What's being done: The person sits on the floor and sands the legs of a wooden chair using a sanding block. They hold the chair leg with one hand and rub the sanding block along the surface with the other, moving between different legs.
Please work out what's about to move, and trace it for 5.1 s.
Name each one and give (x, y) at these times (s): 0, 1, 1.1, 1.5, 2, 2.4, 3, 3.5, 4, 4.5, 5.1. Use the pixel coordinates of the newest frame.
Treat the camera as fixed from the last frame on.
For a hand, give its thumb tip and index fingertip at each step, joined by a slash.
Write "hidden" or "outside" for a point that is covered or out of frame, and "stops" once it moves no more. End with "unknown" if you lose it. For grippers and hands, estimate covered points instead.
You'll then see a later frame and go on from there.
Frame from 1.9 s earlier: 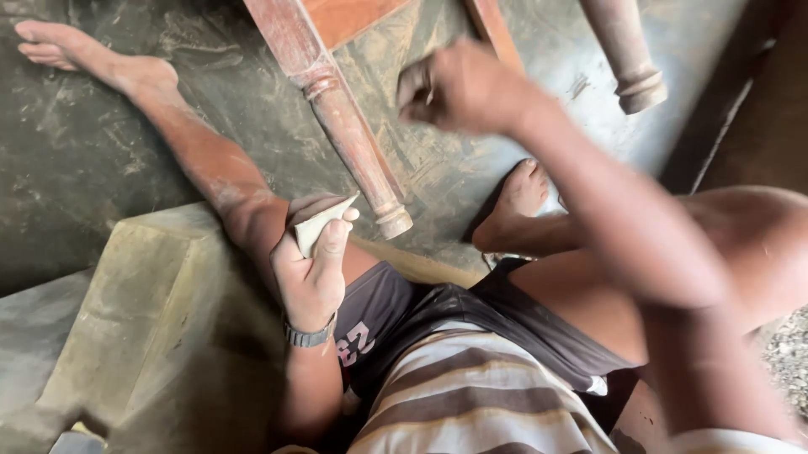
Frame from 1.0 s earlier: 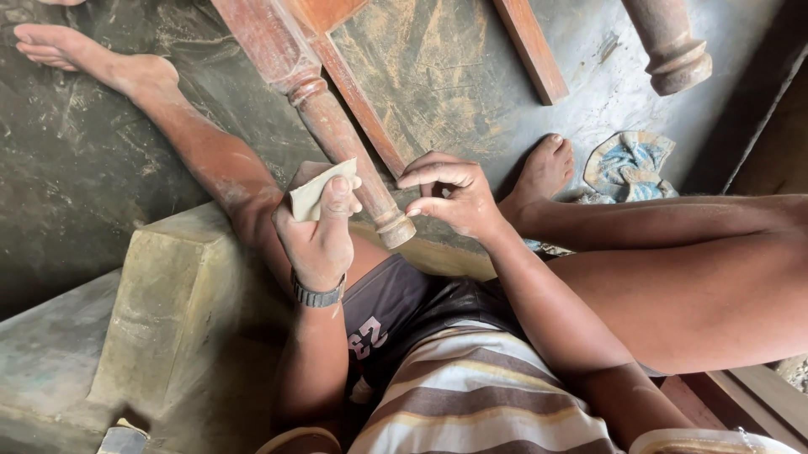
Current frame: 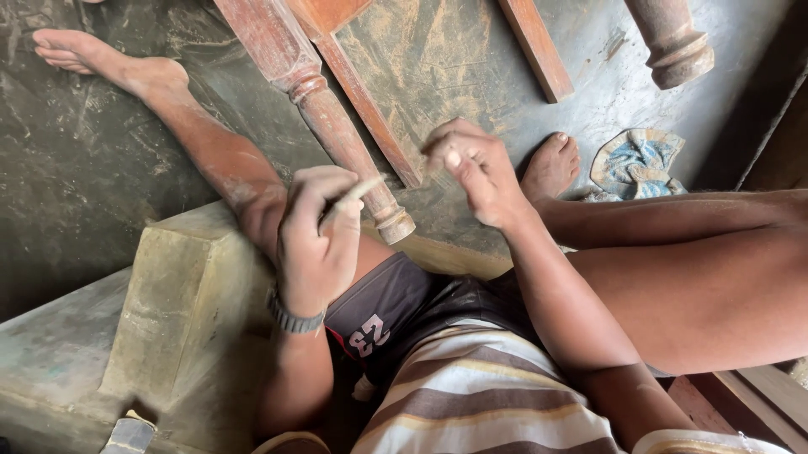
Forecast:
pale folded sandpaper pad: (356, 193) (368, 236) (351, 235) (398, 208) (410, 225) (424, 219) (431, 217) (432, 225) (437, 207) (418, 223) (388, 237)
left hand: (343, 190)/(350, 178) (321, 237)/(342, 220) (331, 238)/(340, 215) (368, 224)/(372, 194) (355, 225)/(384, 217) (371, 221)/(397, 218) (392, 207)/(407, 203) (408, 210)/(404, 214) (419, 207)/(414, 211) (390, 225)/(395, 224) (340, 236)/(366, 230)
right hand: (455, 156)/(426, 164) (392, 223)/(394, 191) (399, 196)/(403, 193) (413, 206)/(405, 202) (422, 201)/(414, 192) (425, 198)/(412, 189) (420, 199)/(409, 190) (417, 209)/(408, 198) (414, 206)/(410, 198) (416, 208)/(411, 200) (416, 197)/(409, 194)

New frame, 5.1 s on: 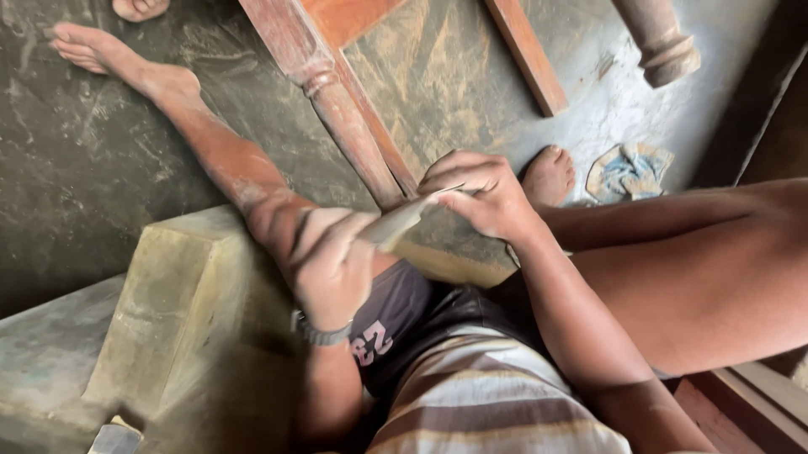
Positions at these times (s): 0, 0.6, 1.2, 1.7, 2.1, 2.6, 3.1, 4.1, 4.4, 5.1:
pale folded sandpaper pad: (399, 222) (408, 198) (282, 149) (274, 219) (435, 213) (421, 195) (393, 209) (387, 217) (399, 217) (418, 200)
left hand: (354, 217)/(379, 211) (361, 210)/(380, 203) (282, 189)/(295, 190) (314, 218)/(333, 233) (406, 229)/(392, 223) (277, 208)/(262, 204) (326, 287)/(324, 288) (331, 292)/(328, 275) (341, 300)/(332, 279) (303, 250)/(286, 242)
right hand: (425, 186)/(419, 183) (432, 183)/(427, 184) (466, 152)/(456, 179) (499, 129)/(491, 164) (416, 280)/(445, 169) (444, 242)/(425, 159) (380, 244)/(391, 162) (386, 247)/(387, 163) (398, 250)/(394, 169) (440, 232)/(419, 183)

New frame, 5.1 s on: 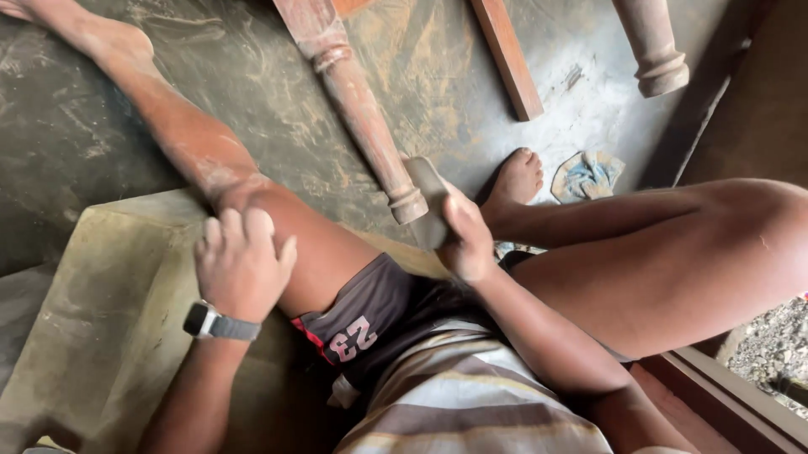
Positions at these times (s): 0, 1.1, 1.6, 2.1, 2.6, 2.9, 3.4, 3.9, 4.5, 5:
pale folded sandpaper pad: (429, 202) (401, 241) (386, 185) (382, 194) (390, 184) (384, 185) (380, 175) (399, 223) (393, 263) (428, 227)
left hand: (285, 251)/(269, 241) (354, 47)/(330, 48) (359, 54)/(334, 57) (360, 52)/(329, 49) (347, 49)/(297, 35) (361, 52)/(336, 44) (362, 59)/(350, 65) (354, 63)/(325, 40) stops
right hand: (454, 234)/(428, 185) (408, 256)/(405, 204) (399, 220)/(393, 163) (396, 231)/(384, 163) (399, 225)/(402, 150) (399, 224)/(401, 159) (396, 215)/(400, 154) (399, 260)/(391, 200) (417, 295)/(398, 251) (426, 262)/(434, 185)

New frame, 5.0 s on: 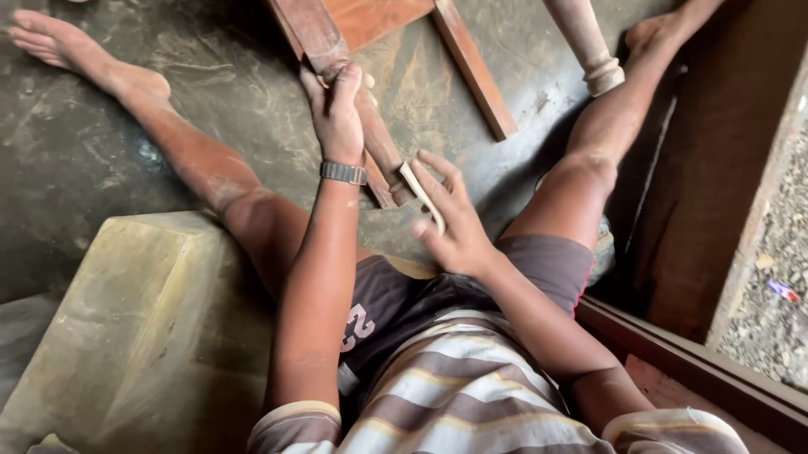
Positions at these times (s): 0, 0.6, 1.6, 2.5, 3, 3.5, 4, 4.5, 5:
pale folded sandpaper pad: (422, 195) (424, 215) (416, 208) (414, 206) (428, 224) (415, 208) (424, 215) (407, 208) (431, 226)
left hand: (350, 71)/(327, 56) (349, 70)/(330, 58) (355, 60)/(323, 47) (356, 66)/(294, 32) (359, 65)/(299, 36) (362, 65)/(303, 32) (357, 66)/(298, 33) stops
right hand: (422, 223)/(425, 161) (428, 235)/(418, 184) (443, 167)/(378, 164) (442, 181)/(395, 179) (442, 203)/(402, 201) (420, 195)/(388, 186) (418, 205)/(399, 189) (413, 187)/(377, 178) (456, 201)/(427, 192)

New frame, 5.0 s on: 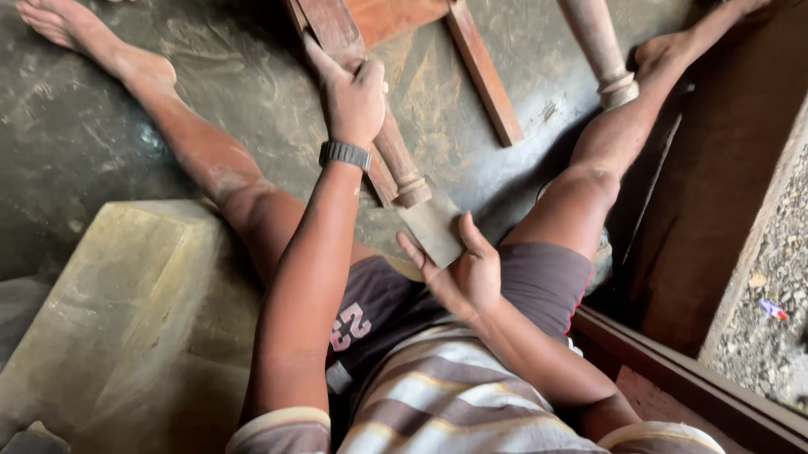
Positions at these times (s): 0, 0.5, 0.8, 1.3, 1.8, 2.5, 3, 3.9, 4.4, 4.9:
pale folded sandpaper pad: (433, 228) (422, 205) (414, 222) (399, 198) (403, 195) (400, 200) (402, 207) (394, 196) (402, 201) (400, 192)
left hand: (370, 64)/(310, 29) (369, 68)/(307, 30) (369, 66)/(306, 28) (359, 40)/(305, 25) (354, 38)/(307, 23) (363, 45)/(306, 25) stops
right hand: (459, 205)/(431, 194) (422, 222)/(418, 175) (409, 246)/(411, 198) (398, 225)/(391, 176) (401, 215)/(392, 160) (400, 237)/(396, 175) (400, 244)/(402, 182) (396, 238)/(391, 172) (417, 241)/(401, 180) (414, 242)/(401, 193)

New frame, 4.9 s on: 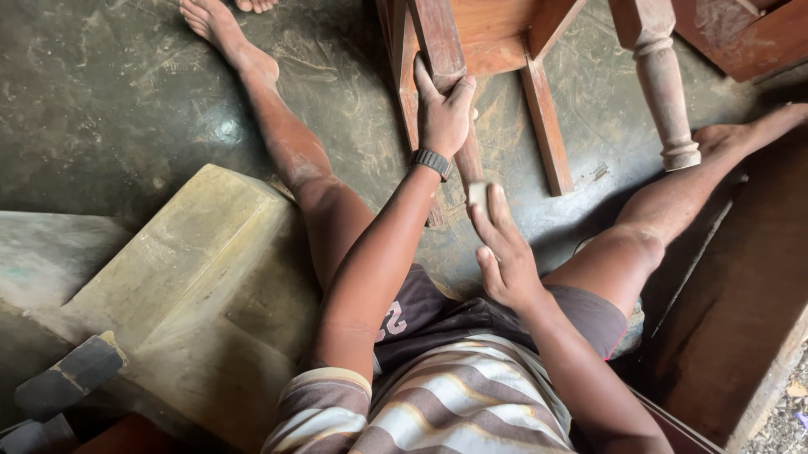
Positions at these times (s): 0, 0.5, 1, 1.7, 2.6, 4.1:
pale folded sandpaper pad: (478, 204) (485, 205) (489, 204) (496, 234) (515, 222) (378, 150)
left hand: (467, 81)/(420, 59) (468, 80)/(420, 61) (467, 83)/(419, 62) (465, 83)/(419, 61) (496, 260)/(486, 222) (389, 164)/(413, 188)
right hand: (481, 250)/(478, 205) (485, 234)/(484, 196) (489, 237)/(487, 198) (504, 239)/(496, 203) (531, 225)/(529, 222) (617, 114)/(607, 124)

